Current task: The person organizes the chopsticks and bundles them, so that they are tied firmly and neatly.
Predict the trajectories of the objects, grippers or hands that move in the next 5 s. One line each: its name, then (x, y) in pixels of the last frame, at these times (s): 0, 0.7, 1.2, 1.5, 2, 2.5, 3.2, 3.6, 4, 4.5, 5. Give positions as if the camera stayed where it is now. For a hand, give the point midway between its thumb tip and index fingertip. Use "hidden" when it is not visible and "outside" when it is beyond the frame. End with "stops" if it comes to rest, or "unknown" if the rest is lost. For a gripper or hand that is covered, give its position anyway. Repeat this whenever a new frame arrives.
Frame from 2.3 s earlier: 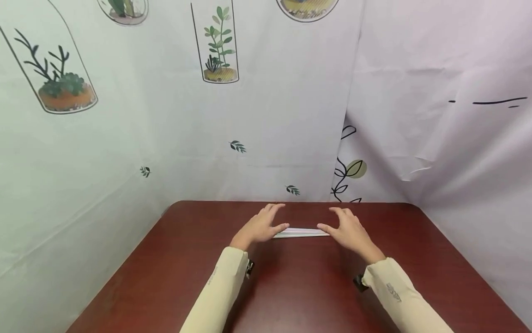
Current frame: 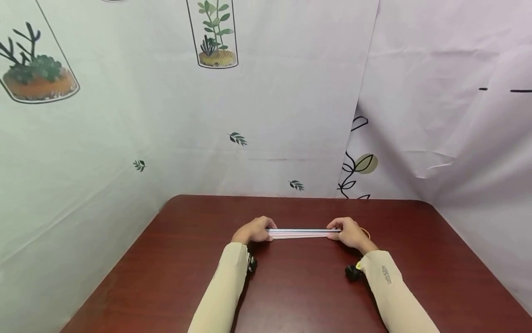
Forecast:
bundle of pastel chopsticks: (303, 233) (302, 232) (301, 233) (302, 233) (302, 229) (304, 226) (308, 224) (308, 223) (306, 222) (309, 218) (320, 220)
left hand: (270, 238) (269, 237) (269, 238) (268, 236) (269, 233) (270, 227) (276, 225) (277, 226) (274, 225) (275, 221) (283, 222)
right hand: (326, 235) (325, 236) (325, 236) (325, 236) (326, 232) (326, 230) (325, 228) (326, 228) (325, 227) (332, 223) (347, 225)

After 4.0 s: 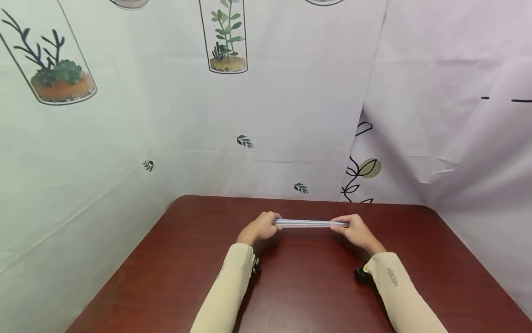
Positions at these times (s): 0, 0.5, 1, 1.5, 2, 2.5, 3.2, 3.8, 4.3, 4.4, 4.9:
bundle of pastel chopsticks: (311, 223) (314, 219) (325, 220) (330, 224) (329, 220) (330, 221) (331, 219) (330, 217) (330, 212) stops
left hand: (279, 225) (281, 222) (289, 223) (292, 228) (291, 226) (290, 223) (293, 221) (290, 214) (304, 211) stops
right hand: (329, 228) (336, 224) (351, 226) (358, 233) (356, 227) (341, 217) (341, 216) (346, 217) (345, 214) stops

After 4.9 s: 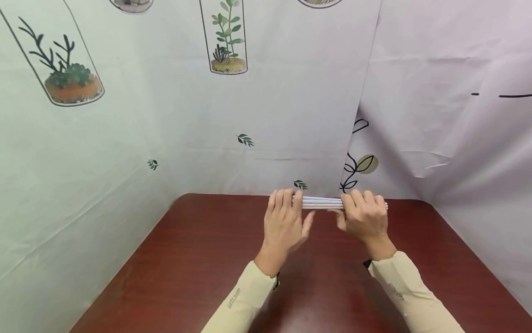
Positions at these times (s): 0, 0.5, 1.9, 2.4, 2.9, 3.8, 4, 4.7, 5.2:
bundle of pastel chopsticks: (327, 203) (329, 199) (323, 206) (318, 203) (322, 203) (315, 203) stops
left hand: (304, 203) (299, 198) (292, 208) (288, 206) (297, 205) (287, 206) (286, 206) (292, 204) (293, 204)
right hand: (341, 203) (344, 199) (334, 206) (331, 203) (337, 205) (324, 201) stops

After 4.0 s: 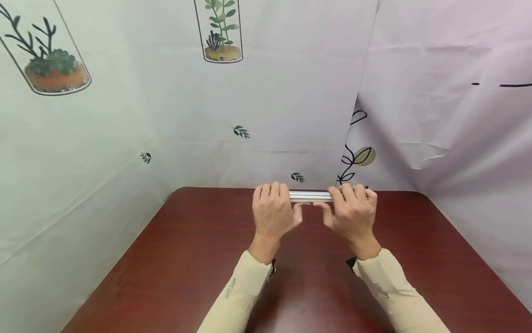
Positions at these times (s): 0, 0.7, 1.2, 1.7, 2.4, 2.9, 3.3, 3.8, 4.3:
yellow rubber band: hidden hidden hidden hidden (357, 223) (354, 222) (353, 220) (353, 217) (353, 209)
right hand: (323, 197) (323, 197) (325, 198) (322, 196) (367, 176) (353, 230) (353, 226) (350, 213) (356, 203)

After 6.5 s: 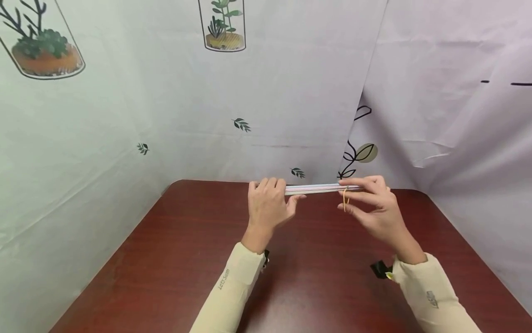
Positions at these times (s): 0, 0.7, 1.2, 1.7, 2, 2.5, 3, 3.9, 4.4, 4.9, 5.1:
yellow rubber band: (345, 199) (348, 195) (352, 188) (353, 187) (356, 186) (355, 187) (354, 189) (352, 191) (352, 194) (356, 195) (349, 197)
right hand: (336, 201) (343, 195) (350, 184) (352, 183) (354, 181) (353, 183) (349, 186) (345, 191) (344, 194) (348, 197) (341, 199)

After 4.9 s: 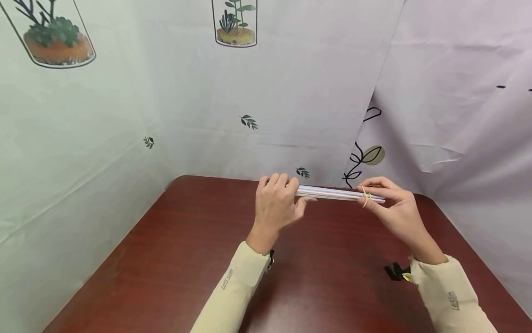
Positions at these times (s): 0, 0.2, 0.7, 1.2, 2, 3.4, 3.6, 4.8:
left hand: (300, 197) (299, 196) (288, 194) (287, 190) (295, 190) (297, 192) (298, 194) (301, 196)
right hand: (358, 199) (353, 200) (352, 208) (369, 188) (370, 183) (367, 194) (362, 197) (362, 204)

